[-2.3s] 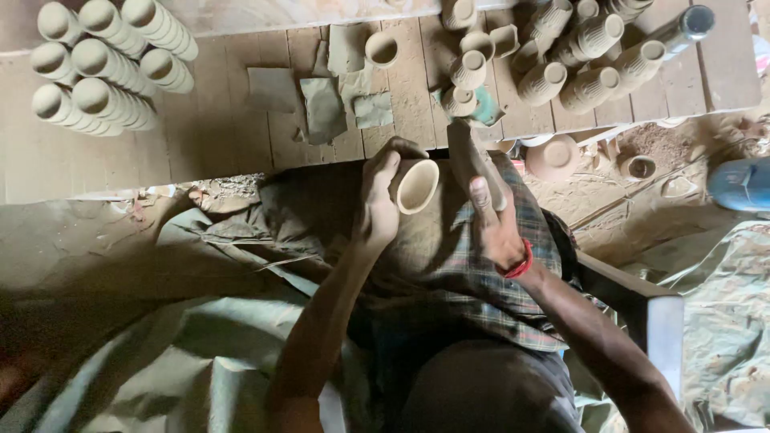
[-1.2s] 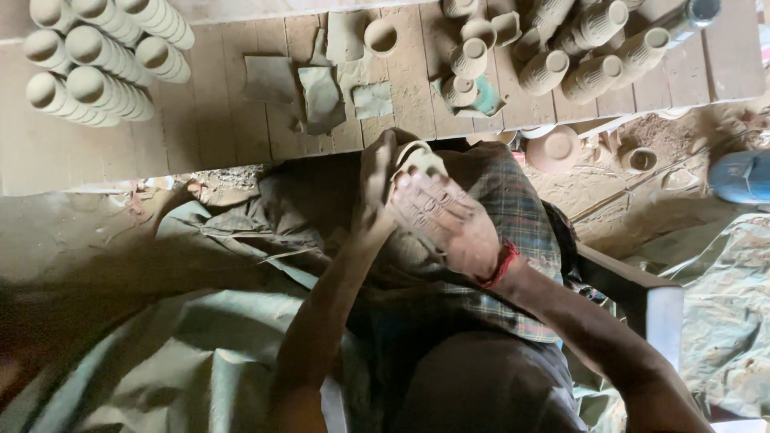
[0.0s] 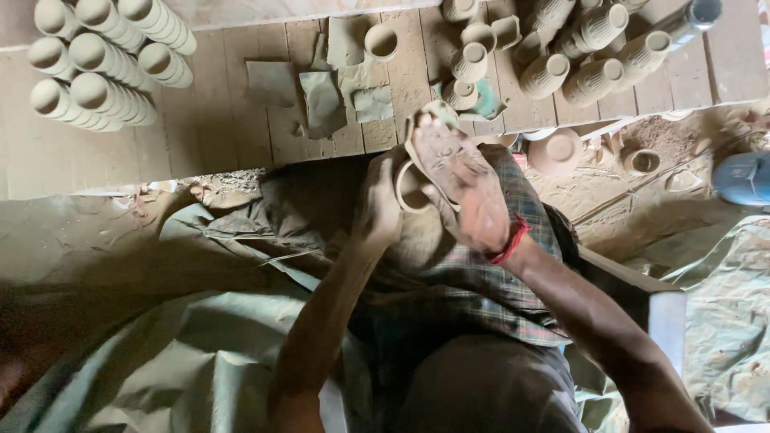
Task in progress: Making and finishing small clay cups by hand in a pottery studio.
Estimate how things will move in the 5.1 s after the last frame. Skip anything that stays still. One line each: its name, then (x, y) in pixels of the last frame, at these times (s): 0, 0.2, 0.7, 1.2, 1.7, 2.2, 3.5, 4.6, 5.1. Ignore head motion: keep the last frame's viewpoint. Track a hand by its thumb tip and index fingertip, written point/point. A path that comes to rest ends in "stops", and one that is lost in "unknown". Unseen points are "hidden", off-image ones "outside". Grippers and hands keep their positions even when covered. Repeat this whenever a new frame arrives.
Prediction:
small clay cup: (411, 188) (399, 175) (405, 178) (411, 181) (414, 185) hidden (424, 170) (421, 190) (421, 183)
flat grey oval sanding pad: (433, 150) (430, 187) (437, 164) (425, 151) (424, 150) (417, 175) (461, 160) (436, 156) (457, 159)
left hand: (395, 171)/(397, 152) (376, 154)/(392, 146) (382, 152)/(402, 145) (392, 149)/(414, 149) (406, 158)/(423, 160) (392, 157)/(401, 148) (396, 148)/(426, 161) (396, 162)/(418, 164) (404, 153)/(422, 153)
right hand: (427, 187)/(421, 146) (421, 221)/(413, 183) (423, 203)/(425, 146) (412, 184)/(415, 119) (417, 190)/(425, 140) (406, 229)/(393, 180) (456, 183)/(450, 133) (433, 192)/(421, 133) (463, 184)/(459, 127)

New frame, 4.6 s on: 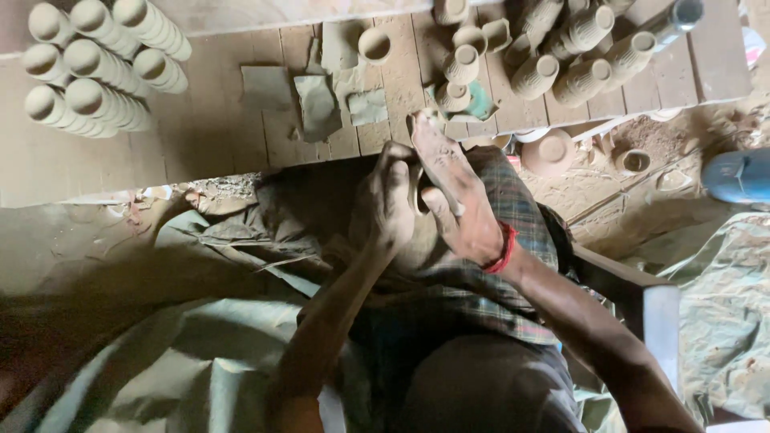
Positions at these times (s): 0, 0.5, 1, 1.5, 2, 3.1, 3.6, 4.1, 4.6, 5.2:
small clay cup: (419, 190) (418, 182) (405, 173) (403, 186) hidden hidden (423, 194) (401, 187) (374, 177) (352, 169)
flat grey oval sanding pad: (433, 156) (454, 158) (411, 211) (419, 179) (417, 177) (417, 200) (438, 162) (424, 161) (404, 156) (429, 164)
left hand: (393, 163)/(416, 163) (401, 153)/(419, 153) (383, 153)/(400, 162) (383, 160)/(401, 165) (394, 152)/(423, 148) (378, 161)/(400, 160) (406, 166)/(418, 166) (387, 161)/(391, 155) (407, 151)/(389, 144) (322, 144)/(345, 135)
right hand: (430, 194)/(417, 133) (461, 183)/(456, 125) (403, 243)/(394, 207) (419, 223)/(403, 169) (420, 216)/(399, 155) (408, 230)/(396, 173) (438, 192)/(422, 137) (449, 152)/(427, 147) (431, 151)/(385, 133) (452, 158)/(429, 146)

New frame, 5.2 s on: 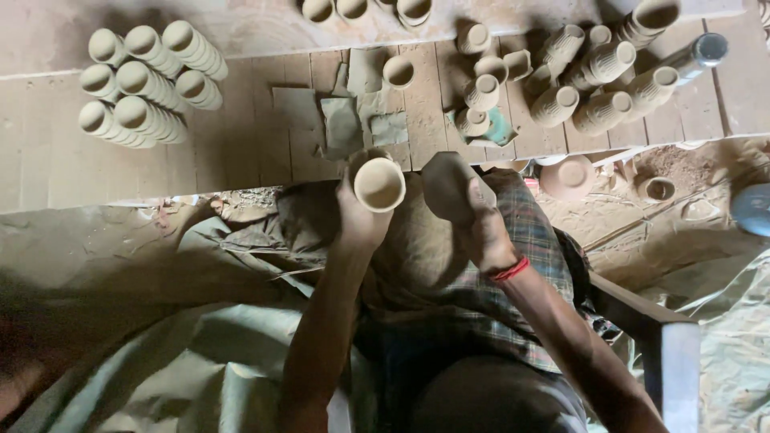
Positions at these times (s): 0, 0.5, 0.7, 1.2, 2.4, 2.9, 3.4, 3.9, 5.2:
small clay cup: (379, 185) (399, 185) (413, 179) (419, 172) (421, 181) (433, 197) (430, 205) (422, 196) (439, 174)
flat grey oval sanding pad: (452, 186) (468, 190) (470, 190) (467, 193) (483, 189) (458, 192) (442, 188) (470, 171) (479, 190)
left hand: (354, 161)/(376, 154) (370, 162)/(401, 153) (378, 169)/(404, 149) (387, 185)/(398, 145) (406, 167)/(420, 152) (421, 169)/(436, 169) (425, 181)/(426, 180) (407, 167)/(423, 170) (453, 188)/(449, 180)
right hand: (475, 182)/(454, 170) (486, 189)/(469, 176) (488, 188)/(471, 174) (485, 189)/(467, 177) (480, 206)/(479, 164) (450, 222)/(444, 176) (444, 213)/(429, 174) (481, 186)/(470, 160) (484, 213)/(471, 156)

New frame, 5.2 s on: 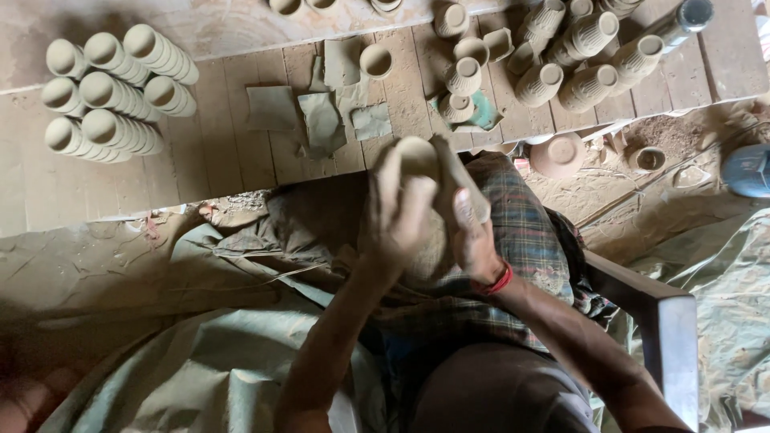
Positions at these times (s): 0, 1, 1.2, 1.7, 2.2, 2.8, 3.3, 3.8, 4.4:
small clay cup: (415, 165) (415, 178) (411, 179) (412, 194) (417, 195) (419, 182) (417, 201) (404, 195) (386, 186)
flat grey oval sanding pad: hidden hidden hidden (426, 195) hidden (383, 192) (378, 209) (389, 212) (427, 222)
left hand: (431, 178)/(426, 170) (389, 161)/(409, 143) (380, 160)/(405, 149) (384, 166)/(411, 150) (400, 165)/(426, 163) (403, 157)/(423, 156) (420, 177)/(422, 177) (403, 165)/(425, 173) (353, 154)/(398, 165)
right hand: (464, 202)/(446, 143) (465, 193)/(462, 138) (449, 209)/(441, 159) (431, 211)/(409, 173) (439, 198)/(412, 146) (454, 209)/(452, 163) (426, 212)/(417, 169) (419, 213)/(406, 166) (470, 211)/(458, 166)

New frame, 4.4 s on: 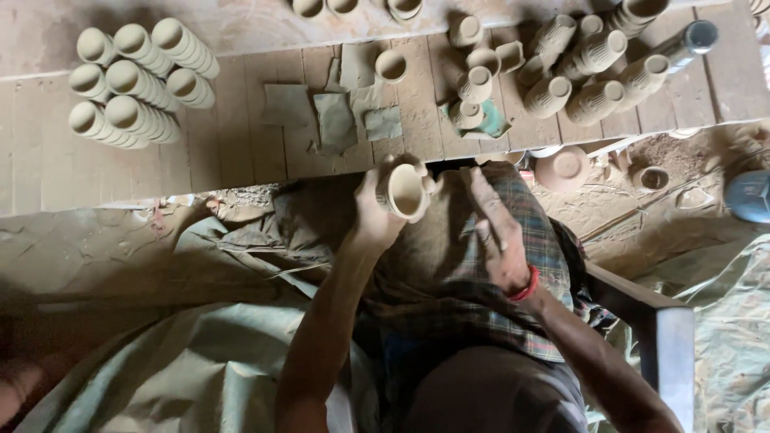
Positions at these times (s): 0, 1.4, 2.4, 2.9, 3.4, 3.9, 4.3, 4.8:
small clay cup: (405, 191) (347, 172) (357, 168) (360, 164) (366, 167) (376, 167) (385, 168) (396, 168)
flat grey oval sanding pad: hidden (443, 157) (402, 106) stops
small square sandpaper piece: (383, 123) (383, 123) (383, 123) (379, 118) (423, 87) (419, 134) (419, 162) (440, 144)
left hand: (377, 158)/(419, 172) (317, 170)/(344, 152) (326, 162)/(357, 147) (328, 159)/(355, 146) (336, 155)/(364, 145) (415, 157)/(412, 153) (412, 160)/(406, 155) (367, 141)/(405, 145)
right hand: (486, 223)/(477, 178) (462, 155)/(450, 150) (392, 136)/(383, 105) (386, 133)/(378, 112) (438, 88)/(430, 83) (433, 128)/(422, 117) (440, 154)/(430, 150) (468, 143)/(448, 137)

